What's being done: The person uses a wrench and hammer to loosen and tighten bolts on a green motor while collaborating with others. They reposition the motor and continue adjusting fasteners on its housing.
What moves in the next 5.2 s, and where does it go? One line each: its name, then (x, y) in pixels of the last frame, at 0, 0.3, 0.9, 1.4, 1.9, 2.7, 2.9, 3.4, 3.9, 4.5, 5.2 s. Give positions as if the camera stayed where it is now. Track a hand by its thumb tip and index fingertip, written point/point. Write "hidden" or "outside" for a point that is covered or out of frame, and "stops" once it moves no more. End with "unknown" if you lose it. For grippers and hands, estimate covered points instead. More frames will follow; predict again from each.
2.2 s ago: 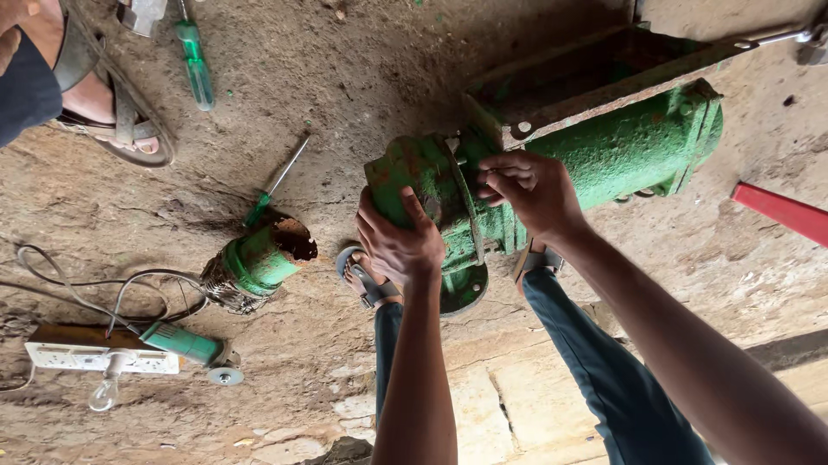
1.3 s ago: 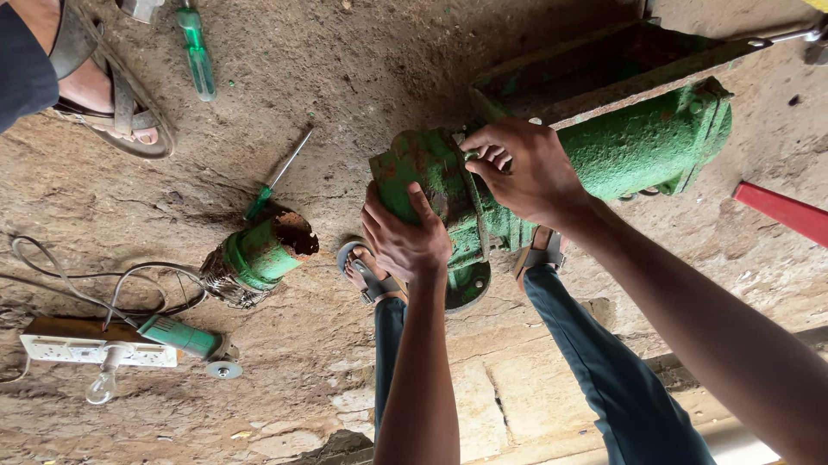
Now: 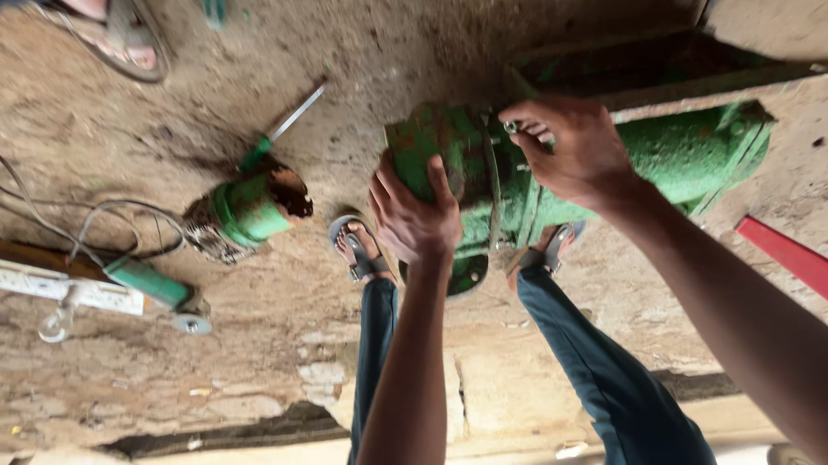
green motor pump: (595, 168) (601, 160) (588, 169) (585, 183) (583, 183) (584, 166) (592, 159) (592, 158) (584, 179) (572, 192) (574, 198)
left hand: (435, 156)/(388, 151) (437, 155)/(387, 145) (443, 144)/(382, 128) (455, 140)/(410, 101) (444, 137)/(411, 113) (443, 114)/(401, 89) (443, 113)/(404, 90) (447, 120)/(407, 98) (452, 123)/(413, 103) (453, 141)/(411, 116) (453, 146)/(414, 122)
right hand: (512, 133)/(507, 123) (524, 157)/(511, 129) (514, 122)/(506, 108) (512, 132)/(504, 102) (513, 122)/(508, 99) (508, 66)/(504, 46) (515, 58)/(503, 43) (519, 56)/(499, 37) (515, 87)/(503, 61) (536, 91)/(512, 75) (537, 92)/(517, 68)

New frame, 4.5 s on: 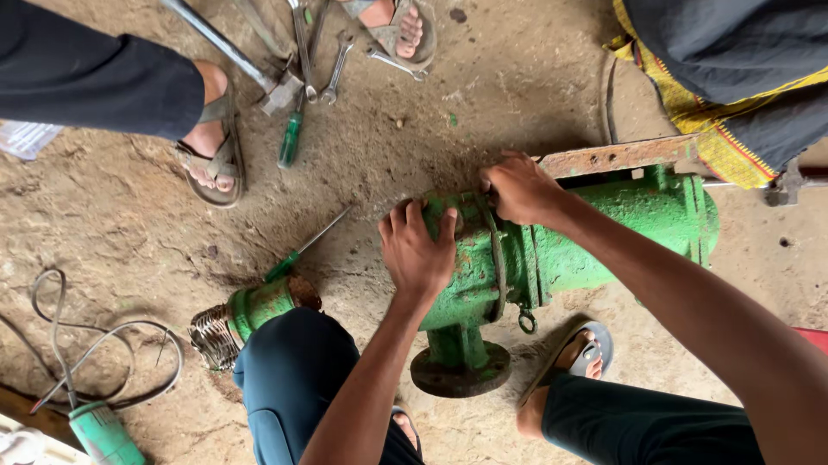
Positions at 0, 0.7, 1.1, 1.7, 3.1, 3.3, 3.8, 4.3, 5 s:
left hand: (453, 214)/(419, 204) (453, 217)/(421, 207) (456, 217)/(422, 207) (456, 217)/(422, 207) (456, 218)/(424, 207) (456, 219)/(424, 210) (462, 220)/(426, 209) (474, 224)/(427, 206) (476, 226)/(428, 208)
right hand: (512, 195)/(492, 188) (513, 198)/(494, 185) (515, 200)/(491, 187) (509, 200)/(483, 183) (514, 203)/(504, 203) (509, 207)/(490, 189) (510, 212)/(496, 189) (504, 213)/(499, 197) (501, 207)/(488, 193)

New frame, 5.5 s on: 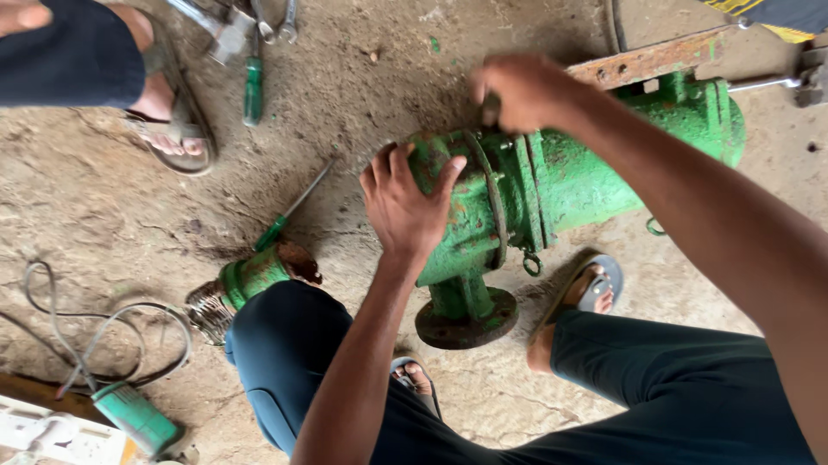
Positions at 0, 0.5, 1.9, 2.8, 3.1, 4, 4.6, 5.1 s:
green motor pump: (569, 174) (568, 176) (566, 173) (566, 176) (564, 176) (562, 177) (544, 193) (532, 196)
small metal nut: (489, 114) (478, 137) (472, 96) (487, 107) (478, 106) hidden hidden hidden
left hand: (463, 163)/(410, 149) (461, 165)/(407, 155) (453, 165)/(406, 155) (450, 164)/(403, 154) (450, 165)/(403, 155) (448, 165)/(405, 152) (423, 165)/(386, 161) (426, 165)/(392, 154)
right hand: (490, 124)/(483, 103) (498, 141)/(494, 126) (470, 109)/(470, 91) (487, 126)/(472, 102) (472, 128)/(475, 115) (492, 151)/(484, 136) (457, 150)/(450, 137) (468, 153)/(464, 140)

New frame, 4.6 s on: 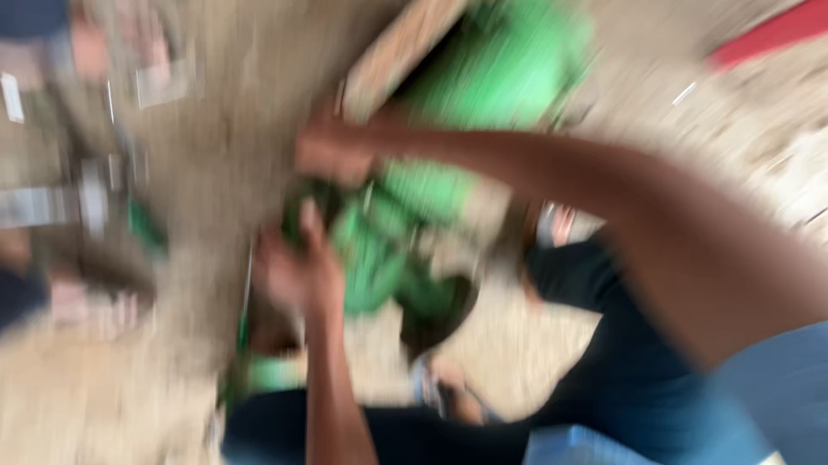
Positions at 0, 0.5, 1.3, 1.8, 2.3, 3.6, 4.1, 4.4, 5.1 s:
green motor pump: (433, 161) (420, 175) (424, 177) (423, 197) hidden hidden (430, 134) stops
double-ended ring wrench: outside outside outside outside (596, 10) (497, 188) (507, 178) (503, 194) (519, 151)
left hand: (308, 208)/(278, 222) (307, 210)/(278, 215) (285, 234)/(263, 255) (263, 257)/(243, 272) unknown
right hand: (342, 166)/(329, 159) (356, 162)/(345, 152) outside (555, 4)/outside (586, 2)/(586, 1) (482, 185)/(478, 174) (489, 175)/(485, 170) (480, 190)/(475, 184) (525, 134)/(517, 146)

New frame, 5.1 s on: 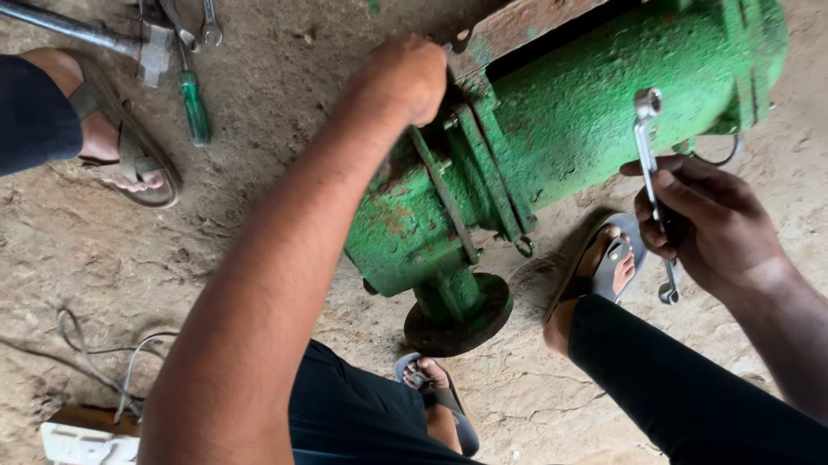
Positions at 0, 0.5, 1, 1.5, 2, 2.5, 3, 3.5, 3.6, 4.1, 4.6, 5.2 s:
green motor pump: (543, 129) (543, 129) (543, 129) (543, 129) (543, 129) (543, 129) (543, 129) (543, 129) (543, 129) (546, 143) (544, 142) (532, 150)
double-ended ring wrench: (657, 196) (658, 198) (650, 204) (647, 207) (626, 221) (619, 223) (602, 242) (620, 200) (605, 178) (490, 117) (455, 125) (463, 95)
left hand: (415, 104)/(417, 88) (408, 120)/(404, 88) (417, 120)/(402, 85) (419, 109)/(410, 75) (424, 105)/(410, 77) (419, 104)/(406, 83) (412, 109)/(395, 102) (413, 115)/(404, 88) (412, 111)/(404, 84) (361, 166)/(339, 153) (369, 167)/(344, 157) (376, 169)/(345, 156)
right hand: (662, 176)/(644, 185) (662, 179)/(641, 182) (656, 186)/(634, 186) (649, 190)/(637, 191) (615, 215)/(606, 213) (609, 227)/(599, 217) (593, 247)/(585, 220) (617, 257)/(618, 171) (611, 238)/(601, 147) (517, 149)/(516, 154) (505, 159)/(511, 166) (402, 139)/(434, 124)

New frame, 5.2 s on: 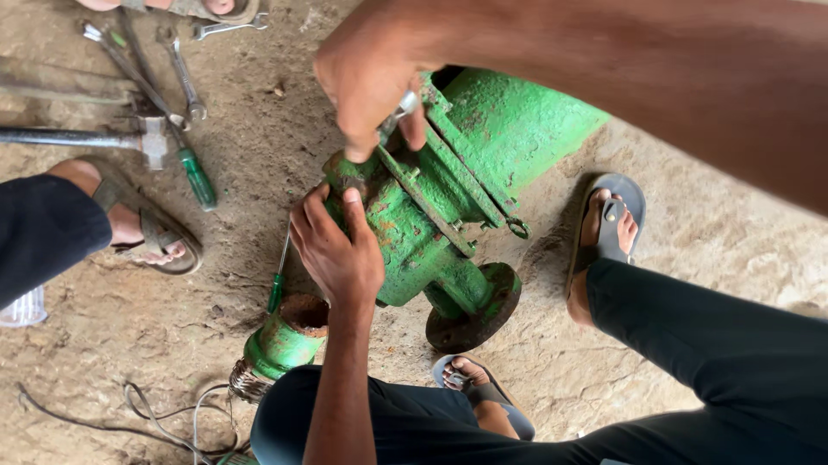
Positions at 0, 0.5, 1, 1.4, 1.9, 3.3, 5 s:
green motor pump: (492, 136) (493, 139) (483, 116) (489, 102) (498, 127) (493, 129) (494, 101)
double-ended ring wrench: (404, 106) (359, 95) (347, 82) (340, 75) (365, 52) (402, 151) (311, 3)
left hand: (354, 191)/(325, 186) (352, 200)/(330, 195) (360, 200)/(329, 193) (361, 193)/(330, 188) (365, 195)/(333, 190) (372, 190)/(335, 185) (379, 202)/(336, 190)
right hand: (361, 159)/(388, 138) (256, 35)/(297, 47) unknown

